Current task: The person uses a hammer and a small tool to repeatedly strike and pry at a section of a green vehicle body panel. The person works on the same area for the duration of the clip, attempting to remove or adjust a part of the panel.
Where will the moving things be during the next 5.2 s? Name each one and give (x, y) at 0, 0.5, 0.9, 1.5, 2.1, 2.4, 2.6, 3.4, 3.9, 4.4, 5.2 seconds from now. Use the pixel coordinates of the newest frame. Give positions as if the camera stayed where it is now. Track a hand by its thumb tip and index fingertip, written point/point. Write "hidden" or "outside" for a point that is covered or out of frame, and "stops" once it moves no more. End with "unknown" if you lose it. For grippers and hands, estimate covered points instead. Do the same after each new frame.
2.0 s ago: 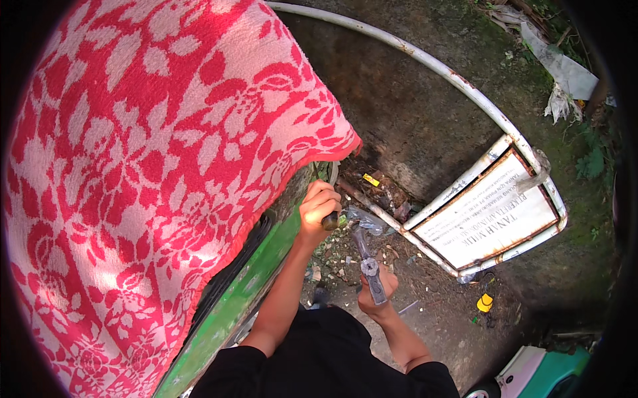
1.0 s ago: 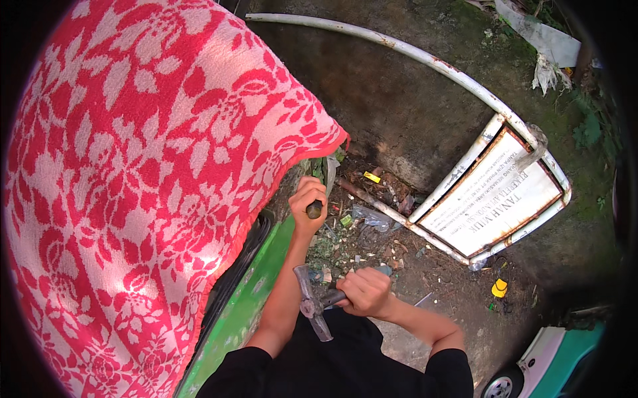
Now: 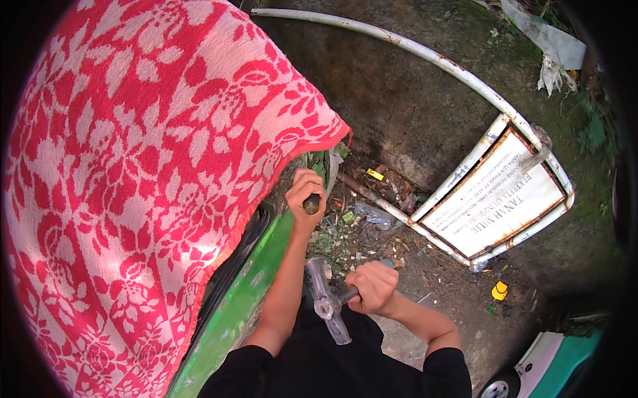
metal hammer with dark handle: (338, 299) (328, 295) (344, 249) (361, 238) (338, 242) (346, 295) (345, 268) (345, 257) (339, 288) (350, 253) (333, 284)
left hand: (324, 188)/(320, 192) (322, 187)/(318, 190) (331, 197)/(328, 196) (331, 199)/(340, 191) (331, 192)/(331, 190) (330, 197)/(331, 194) (331, 199)/(328, 194) (329, 199)/(327, 195) (328, 194)/(326, 192) stops
right hand: (335, 289)/(354, 281) (329, 293)/(349, 281) (349, 255)/(358, 254) (360, 255)/(359, 255) (344, 264)/(358, 253) (347, 288)/(359, 272) (346, 276)/(363, 262) (344, 267)/(361, 256) (338, 292)/(354, 275) (352, 261)/(369, 256) (332, 287)/(349, 273)

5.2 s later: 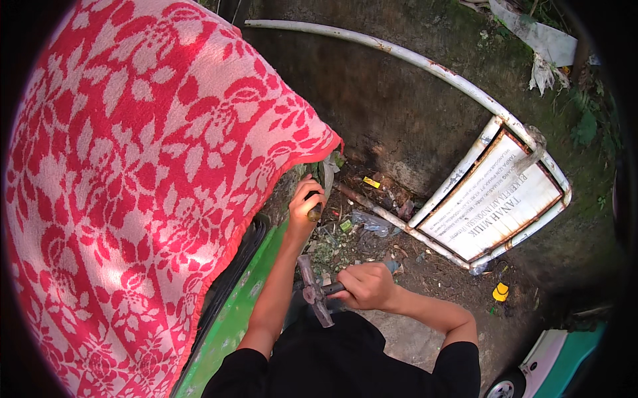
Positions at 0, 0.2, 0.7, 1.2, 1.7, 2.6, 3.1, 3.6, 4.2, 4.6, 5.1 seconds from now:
metal hammer with dark handle: (327, 291) (330, 281) (362, 245) (346, 254) (385, 243) (395, 225) (453, 262) (402, 226) (397, 228) (387, 221) (423, 235)
small chisel-like tool with dark handle: (313, 206) (308, 213) (314, 209) (322, 200) (332, 204) (329, 190) (335, 185) (342, 201) (344, 192) (340, 193) (338, 188)
left hand: (325, 201)/(323, 200) (320, 208)/(318, 206) (322, 199)/(321, 199) (329, 193)/(327, 190) (338, 199)/(334, 193) (332, 189)/(330, 184) (337, 184)/(335, 178) (342, 202)/(340, 195) (346, 190)/(342, 185) stops
right hand: (326, 294)/(343, 280) (331, 290)/(347, 281) (356, 263)/(353, 263) (342, 254)/(345, 252) (384, 247)/(370, 257) (399, 234)/(382, 246) (448, 278)/(420, 264) (401, 231)/(387, 241) (396, 231)/(382, 246) (383, 233)/(378, 246) (420, 246)/(407, 244)

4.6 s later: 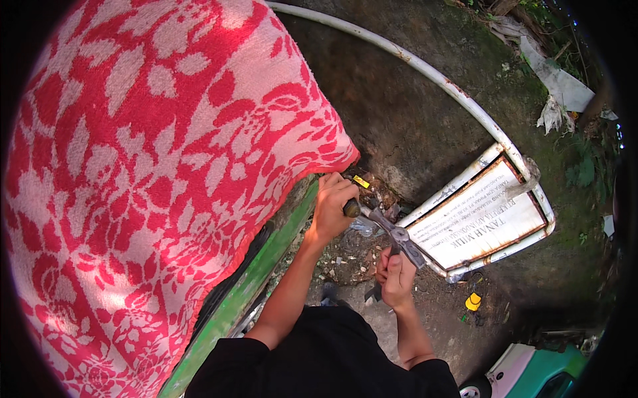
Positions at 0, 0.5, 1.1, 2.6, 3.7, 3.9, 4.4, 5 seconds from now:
metal hammer with dark handle: (397, 244) (430, 263) (439, 266) (450, 306) (416, 311) (414, 299) (410, 295) (414, 270)
right hand: (394, 257)/(384, 265) (428, 274)/(412, 267) (441, 277)/(417, 272) (422, 302)/(406, 285) (414, 330)/(399, 301) (403, 316)/(393, 293) (382, 296)/(383, 282) (406, 284)/(392, 271)

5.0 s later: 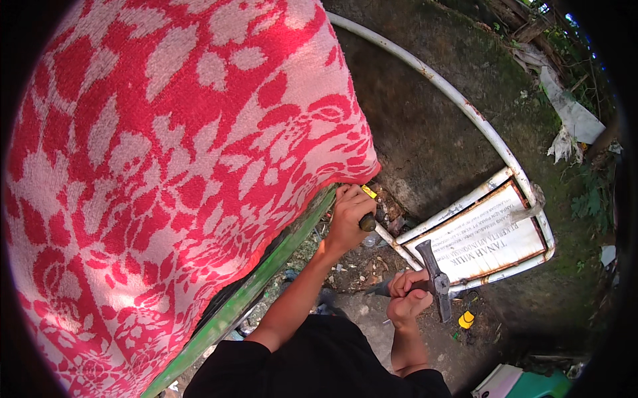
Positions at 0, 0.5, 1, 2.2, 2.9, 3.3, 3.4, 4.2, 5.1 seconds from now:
metal hammer with dark handle: (426, 286) (424, 317) (418, 310) (394, 273) (416, 309) (429, 320) (396, 297) (424, 285) (420, 303)
small chisel-like tool with dark handle: (366, 221) (364, 216) (367, 215) (355, 240) (357, 227) (352, 220) (353, 219) (365, 224) (361, 218)
left hand: (369, 218)/(368, 214) (368, 215)/(367, 210) (369, 213)/(368, 208) (361, 234)/(361, 230) (361, 222)/(361, 219) (357, 217)/(356, 214) (357, 218)/(357, 215) (367, 222)/(366, 219) (361, 215)/(362, 211)
right hand: (419, 298)/(404, 285) (400, 308)/(395, 297) (392, 297)/(390, 290) (388, 273)/(382, 283) (395, 302)/(386, 293) (406, 312)/(396, 302) (387, 296)/(385, 292) (415, 298)/(396, 294) (399, 299)/(395, 285)

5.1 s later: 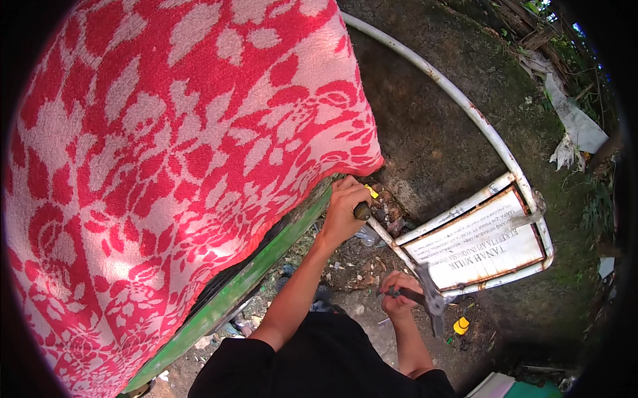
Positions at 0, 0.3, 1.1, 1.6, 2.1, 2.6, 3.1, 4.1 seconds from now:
metal hammer with dark handle: (417, 298) (433, 282) (425, 266) (399, 251) (420, 265) (430, 312) (421, 270) (439, 264)
small chisel-like tool with dark handle: (361, 210) (355, 212) (363, 219) (336, 206) (366, 220) stops
left hand: (361, 208)/(362, 203) (356, 214)/(357, 209) (368, 216)/(365, 211) (349, 215)/(348, 210) (369, 219)/(368, 213) stops
right hand: (396, 291)/(392, 278) (415, 288)/(403, 279) (417, 278)/(400, 279) (392, 262)/(388, 269) (412, 276)/(397, 278) (406, 297)/(393, 291) (415, 276)/(398, 278) (434, 280)/(412, 280)

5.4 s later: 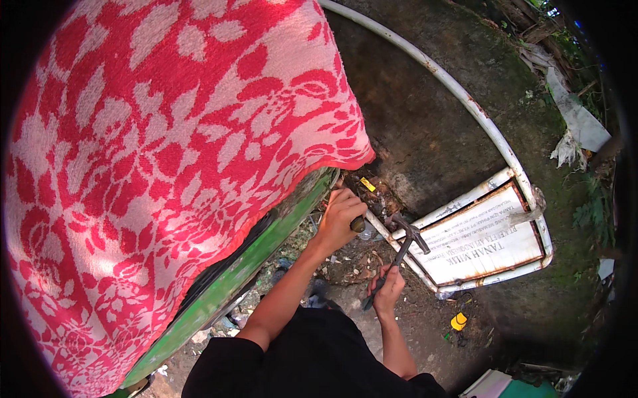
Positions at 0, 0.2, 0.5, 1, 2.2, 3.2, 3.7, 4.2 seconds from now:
metal hammer with dark handle: (398, 259) (403, 260) (412, 262) (408, 268) (409, 261) (420, 265) (367, 270) (340, 271)
small chisel-like tool with dark handle: (356, 222) (350, 219) (352, 216) (355, 213) (358, 212) (355, 214) (320, 233) (296, 220)
left hand: (355, 221)/(356, 215) (354, 217)/(354, 211) (354, 216)/(354, 210) (357, 213)/(356, 207) (359, 213)/(358, 208) (353, 218)/(357, 209) (332, 226)/(329, 224) (314, 213)/(309, 216)
right hand: (395, 266)/(379, 276) (400, 268)/(383, 277) (409, 275)/(390, 280) (398, 285)/(382, 281) (402, 272)/(385, 277) (415, 274)/(394, 276) (362, 283)/(357, 285) (341, 288)/(340, 288)

